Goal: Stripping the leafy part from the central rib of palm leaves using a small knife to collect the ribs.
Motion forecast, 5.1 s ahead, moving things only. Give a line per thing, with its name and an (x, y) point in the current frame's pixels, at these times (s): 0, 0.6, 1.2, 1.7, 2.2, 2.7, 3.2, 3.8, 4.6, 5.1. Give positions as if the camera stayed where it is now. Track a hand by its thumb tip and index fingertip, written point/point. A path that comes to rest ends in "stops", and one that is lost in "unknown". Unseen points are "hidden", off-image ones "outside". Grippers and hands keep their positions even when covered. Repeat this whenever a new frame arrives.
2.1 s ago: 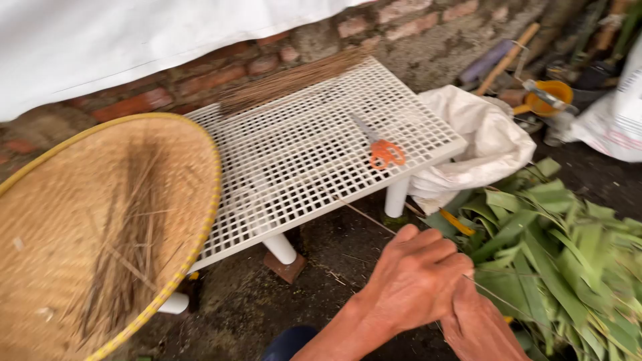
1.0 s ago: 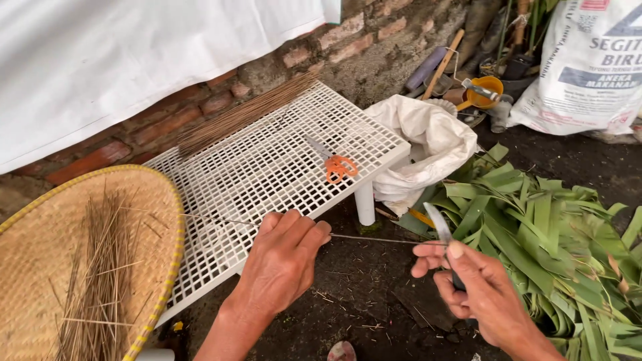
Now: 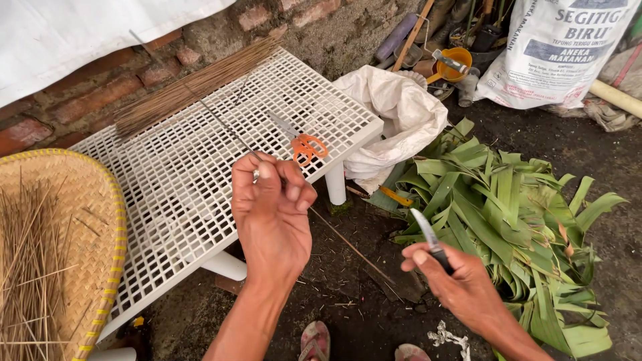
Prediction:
small black-handled knife: (434, 247) (420, 258) (447, 232) (390, 222) (401, 214) (416, 230) (441, 212) (427, 225) (366, 258) (371, 259)
thin brown palm rib: (271, 170) (287, 191) (328, 182) (328, 220) (342, 231) (352, 238) (320, 234) (101, 258) (273, 288) (282, 264)
left hand: (268, 164)/(269, 168) (260, 175)/(256, 174) (329, 193)/(334, 181) (366, 218)/(369, 222) (373, 215)/(376, 217) (380, 247)/(381, 252) (395, 243)/(374, 254) (126, 241)/(126, 229) (342, 258)/(348, 267) (332, 262)/(347, 270)
right hand: (420, 260)/(405, 255) (401, 275)/(395, 277) (421, 248)/(415, 240) (394, 231)/(387, 204) (390, 216)/(396, 207) (400, 249)/(394, 251) (416, 236)/(406, 226) (398, 245)/(385, 230) (370, 261)/(362, 255) (376, 261)/(367, 257)

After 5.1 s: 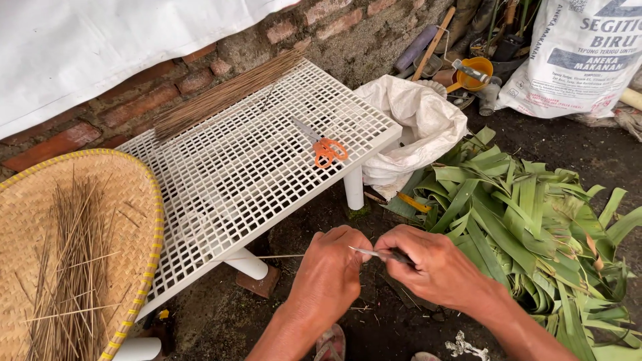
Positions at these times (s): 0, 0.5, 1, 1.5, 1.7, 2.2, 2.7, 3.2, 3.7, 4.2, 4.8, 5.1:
small black-handled knife: (385, 255) (404, 240) (402, 240) (408, 245) (408, 252) (399, 264) (400, 268) (401, 269) (402, 278) (396, 274) (404, 280) (407, 292)
thin brown palm rib: (301, 256) (313, 244) (310, 240) (316, 238) (317, 240) (319, 242) (320, 243) (321, 243) (321, 240) (321, 240) (327, 242) (330, 244)
left hand: (348, 257)/(362, 264) (373, 248)/(378, 254) (370, 256)/(376, 257) (370, 255)/(382, 257) (374, 258)/(382, 261) (379, 258)/(381, 268) (376, 261)/(383, 272) (378, 257)/(384, 270) (376, 266)/(387, 272) (379, 266)/(381, 275) (382, 268)/(389, 279) (381, 279)/(393, 283)
right hand: (390, 257)/(381, 252) (396, 255)/(390, 255) (388, 252)/(388, 255) (420, 262)/(400, 243) (421, 272)/(411, 257) (413, 286)/(404, 264) (414, 287)/(402, 268) (414, 288)/(403, 268) (409, 293)/(403, 266) (402, 284)/(399, 296) (410, 296)/(402, 300) (411, 305)/(402, 289)

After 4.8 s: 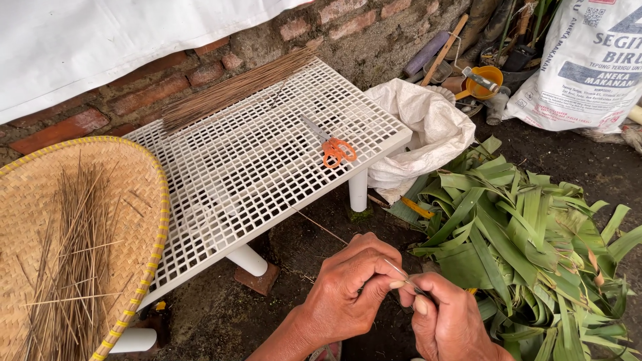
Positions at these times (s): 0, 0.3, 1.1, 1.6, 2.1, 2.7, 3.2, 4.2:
small black-handled knife: (410, 283) (413, 295) (430, 289) (417, 292) (413, 288) (406, 278) (403, 272) (409, 258)
thin brown palm rib: (340, 240) (344, 241) (347, 245) (363, 253) (382, 268) (393, 272) (411, 269) (372, 236)
left hand: (395, 269)/(401, 280) (395, 280)/(406, 285) (401, 273)/(405, 270) (399, 279)/(408, 284) (392, 277)/(399, 282) (392, 269)/(388, 273) (392, 262)/(387, 268) (367, 243)/(368, 247)
right hand: (417, 298)/(407, 303) (418, 308)/(408, 292) (440, 308)/(444, 311) (422, 309)/(425, 279) (417, 302)/(412, 290) (412, 295)/(412, 269) (407, 288)/(400, 277) (418, 277)/(406, 250)

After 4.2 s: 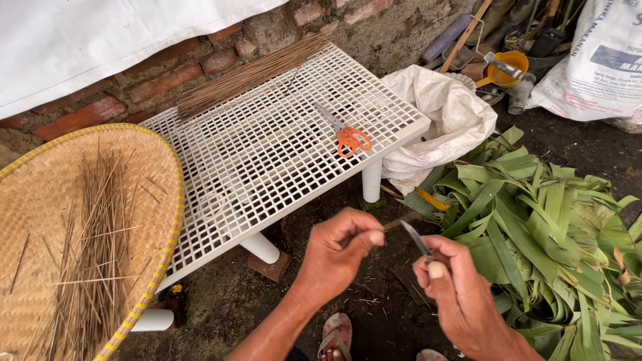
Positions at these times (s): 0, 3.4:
left hand: (381, 234)/(382, 238) (311, 283)/(313, 279)

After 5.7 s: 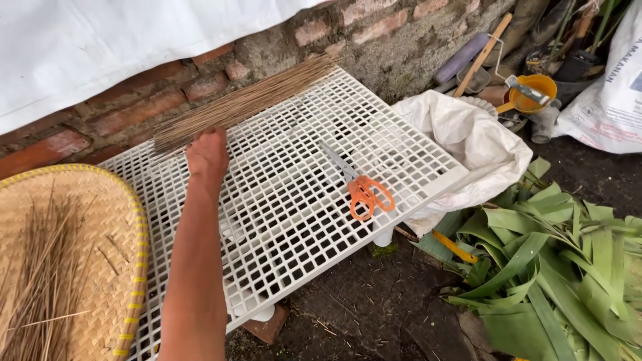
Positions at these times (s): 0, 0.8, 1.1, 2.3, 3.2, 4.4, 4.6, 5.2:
small black-handled knife: hidden (568, 307) outside outside outside outside outside outside
thin brown palm rib: hidden (245, 150) (302, 284) (311, 360) outside outside outside outside
left hand: (212, 150)/(218, 138) (258, 160)/(257, 166) (324, 302)/(326, 313) outside outside outside outside outside

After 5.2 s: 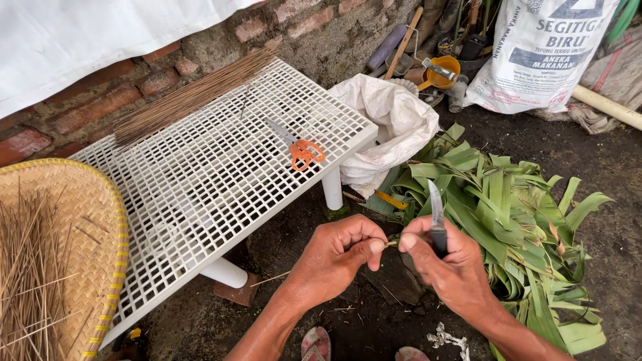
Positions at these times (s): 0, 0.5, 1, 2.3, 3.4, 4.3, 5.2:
small black-handled knife: (438, 225) (435, 233) (433, 237) (398, 258) (400, 267) (395, 279) (398, 277)
thin brown palm rib: (311, 266) (323, 267) (315, 250) (320, 224) (319, 227) (325, 226) (325, 226)
left hand: (383, 242)/(382, 253) (357, 248)/(376, 251) (395, 249)/(394, 254) (387, 254)/(387, 261) (385, 257)/(387, 265) (381, 262)/(388, 277) (392, 261)/(388, 277)
right hand: (406, 245)/(400, 245) (398, 250)/(401, 245) (397, 255)/(400, 248) (411, 280)/(399, 257) (408, 282)/(388, 282) (405, 294)/(397, 271) (405, 286)/(393, 280)

